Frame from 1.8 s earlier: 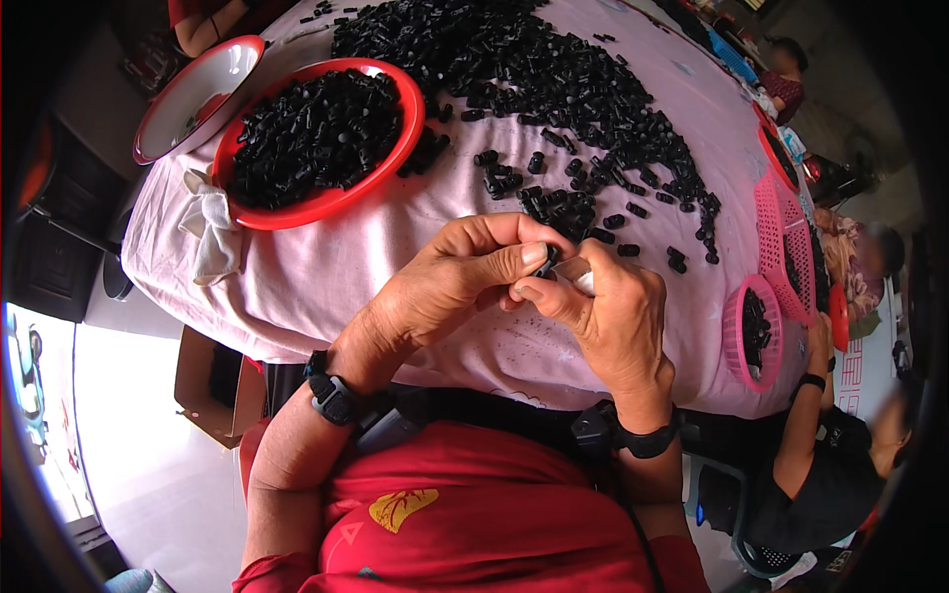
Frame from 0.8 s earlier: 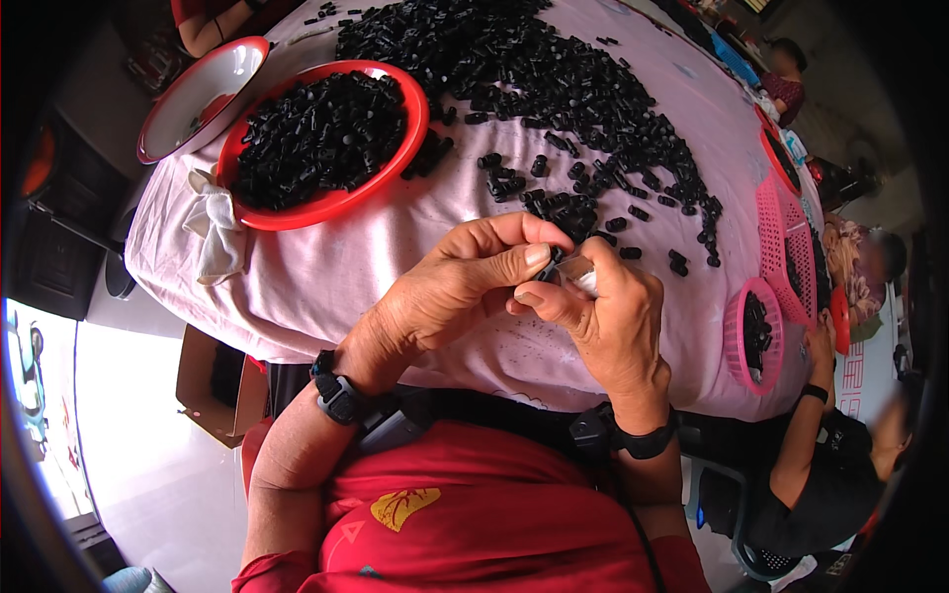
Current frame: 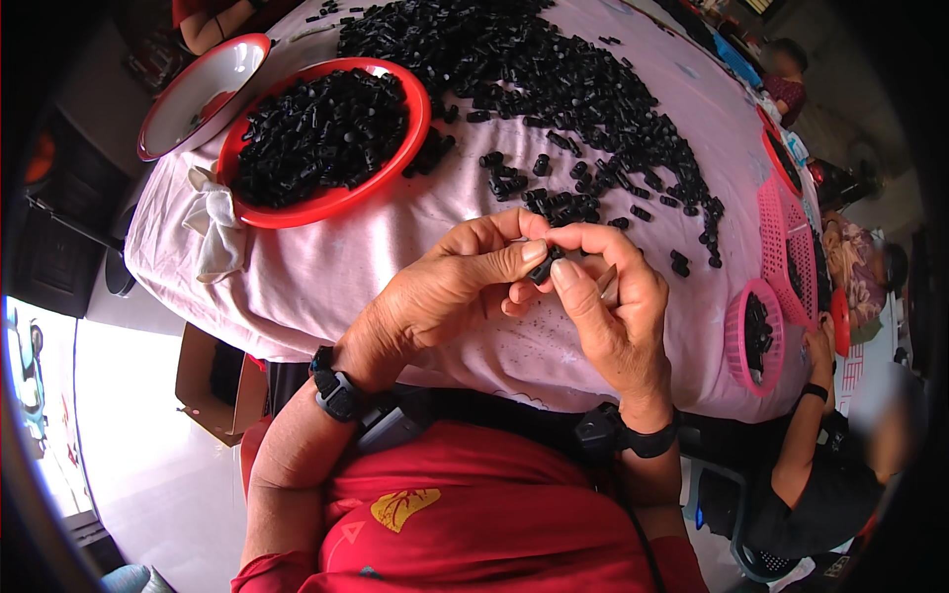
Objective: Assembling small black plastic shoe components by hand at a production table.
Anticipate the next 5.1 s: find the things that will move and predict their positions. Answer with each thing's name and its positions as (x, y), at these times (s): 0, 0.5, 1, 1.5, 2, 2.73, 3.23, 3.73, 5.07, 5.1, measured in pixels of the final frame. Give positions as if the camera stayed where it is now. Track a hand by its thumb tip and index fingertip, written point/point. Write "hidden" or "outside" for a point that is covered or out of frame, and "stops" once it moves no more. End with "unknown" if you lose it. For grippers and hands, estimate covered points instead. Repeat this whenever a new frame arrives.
small blade with white-wrapped handle: (607, 286) (606, 291) (590, 277) (583, 279) (577, 282) (635, 256) (634, 263) (586, 275) (612, 272) (615, 272)
small black plastic component: (546, 265) (550, 242) (549, 261) (554, 265) (553, 259) hidden hidden hidden hidden hidden
small black plastic component: hidden hidden hidden hidden hidden hidden hidden (535, 238) (553, 247) (554, 249)
left hand: (537, 248)/(553, 240) (530, 234)/(555, 224) (540, 244)/(566, 243) (547, 249)/(574, 254) (545, 247)/(569, 249) (419, 135)/(428, 122) (549, 260)/(546, 234) (520, 244)/(542, 223) (532, 236)/(554, 232) (532, 234)/(553, 232)
right hand: (561, 261)/(563, 245) (554, 265)/(572, 254) (524, 294)/(580, 271) (514, 300)/(582, 282) (518, 289)/(563, 279) (589, 244)/(612, 260) (586, 247)/(617, 273) (530, 271)/(572, 274) (561, 260)/(570, 274) (567, 256)/(573, 273)

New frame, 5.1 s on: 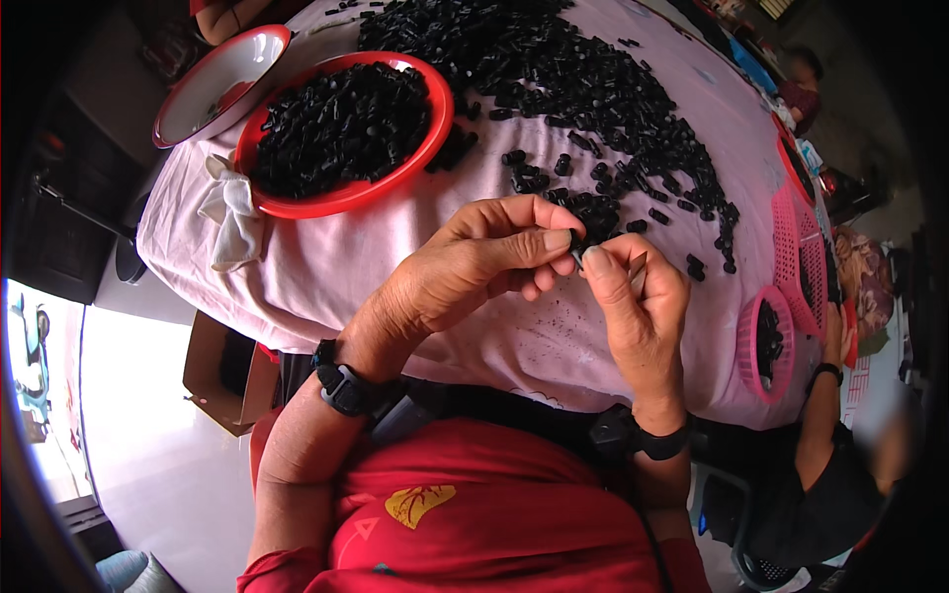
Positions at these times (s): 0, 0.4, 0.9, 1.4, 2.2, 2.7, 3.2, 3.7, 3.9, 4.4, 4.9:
small blade with white-wrapped handle: (636, 273) (651, 261) (628, 266) (605, 270) (605, 273) (599, 279) (618, 277) (630, 272) (620, 271) (606, 275) (600, 276)
small black plastic component: (577, 248) (585, 265) (569, 252) (576, 257) (577, 260) (574, 257) (580, 250) (594, 241) (587, 244) (570, 249) (565, 250)
left hand: (556, 232)/(576, 231) (558, 243)/(572, 249) (553, 240)/(578, 239) (560, 244)/(582, 244) (564, 251)/(585, 243) (562, 249)/(585, 244) (566, 254)/(571, 239) (596, 566)/(600, 546) outside unknown
right hand: (590, 255)/(594, 272) (608, 244)/(607, 269) unknown

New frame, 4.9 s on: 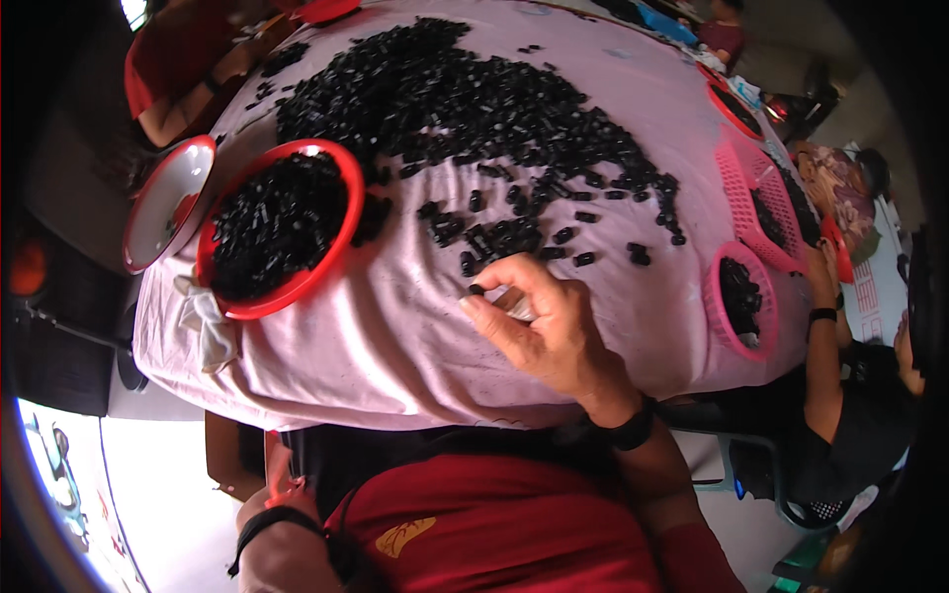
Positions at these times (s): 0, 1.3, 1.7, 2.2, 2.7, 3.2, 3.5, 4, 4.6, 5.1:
small blade with white-wrapped handle: (516, 304) (550, 271) (541, 279) (529, 290) (518, 300) (522, 299) (523, 298) (520, 298) (522, 299) (528, 303)
small black plastic component: (476, 291) (498, 280) (482, 284) (478, 276) (484, 294) stops
left hand: outside (502, 304)/(488, 272) (461, 268)/(478, 285) (458, 269)/(482, 276) (468, 289)/(492, 283) (472, 284)/(492, 289) unknown
right hand: (473, 308)/(486, 289) (509, 263)/(517, 297) unknown

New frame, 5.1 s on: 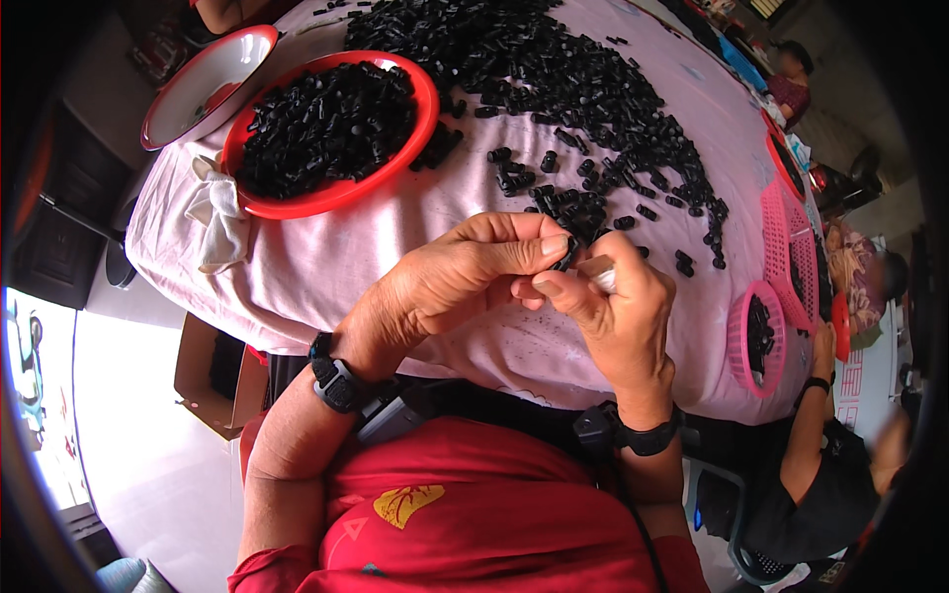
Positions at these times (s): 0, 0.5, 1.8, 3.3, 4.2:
small blade with white-wrapped handle: (601, 274) (631, 269) (598, 266) stops
small black plastic component: (566, 254) (573, 235) (567, 249) stops
left hand: (554, 239)/(570, 241) (548, 222)/(575, 229) (563, 236)/(594, 236) (558, 233)/(580, 233) (556, 234)/(577, 234)

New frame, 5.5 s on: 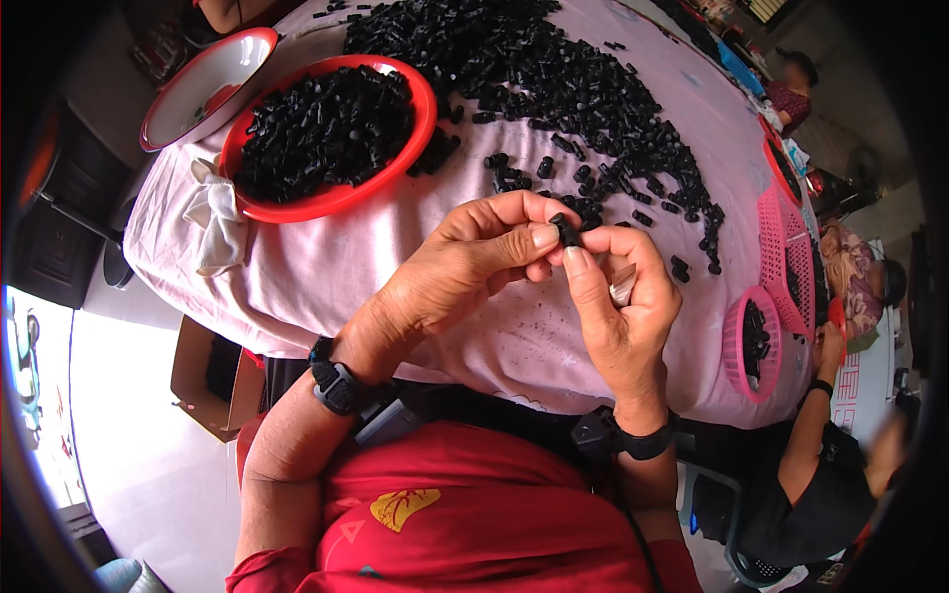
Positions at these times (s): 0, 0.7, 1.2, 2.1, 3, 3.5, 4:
small blade with white-wrapped handle: (621, 286) (600, 274) (592, 276) (643, 246) (598, 261) (589, 274) (592, 274)
small black plastic component: (566, 233) (564, 261) (563, 261) hidden hidden hidden hidden
small black plastic component: hidden hidden hidden hidden (541, 229) (554, 254) (551, 254)
left hand: (546, 230)/(569, 220) (557, 254)/(579, 251) (555, 256)/(577, 251) (354, 106)/(365, 99) (530, 233)/(544, 211) (543, 245)/(567, 235) (542, 243)/(570, 234)
right hand: (572, 249)/(582, 246) (587, 244)/(596, 242) (584, 243)/(595, 241) (602, 237)/(607, 234) (564, 252)/(581, 249) (538, 267)/(566, 259) (553, 259)/(570, 254)

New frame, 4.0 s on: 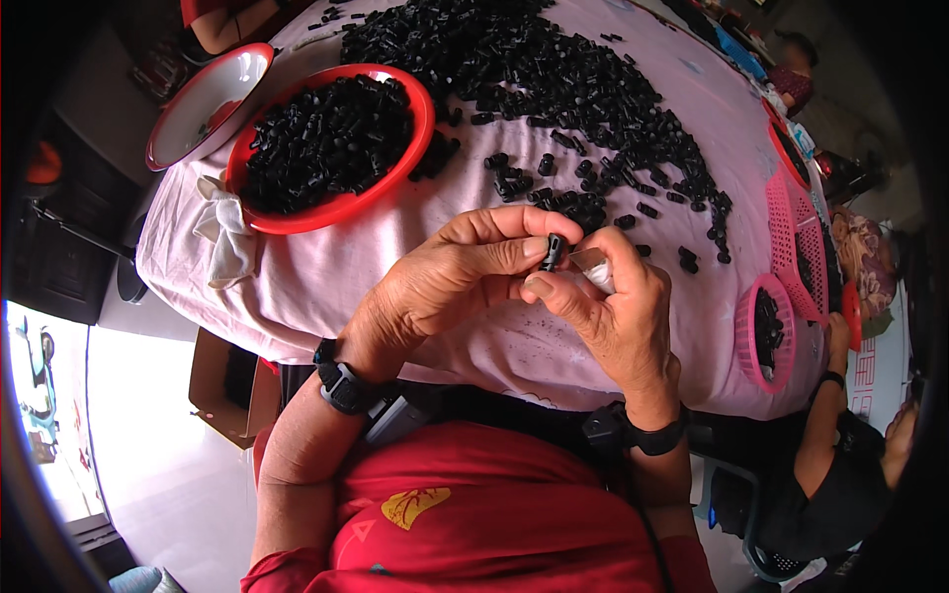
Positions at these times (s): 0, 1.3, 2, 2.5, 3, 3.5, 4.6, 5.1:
small blade with white-wrapped handle: (595, 270) (637, 258) (609, 269) (600, 268) (598, 270) (596, 271) (626, 275) (631, 267)
small black plastic component: (552, 252) (571, 252) stops
left hand: (541, 241)/(570, 231) (545, 240)/(561, 245) (543, 245)/(566, 247) (549, 253)/(569, 245) (550, 251)/(572, 244) (553, 257)/(572, 248) (548, 250)/(571, 254) (553, 248)/(569, 244)
right hand: (554, 256)/(572, 251) (596, 239)/(589, 239) (565, 252)/(587, 255) (571, 249)/(589, 249) (572, 247)/(586, 245) (575, 247)/(588, 243) (578, 245)/(584, 236) (577, 247)/(582, 234)

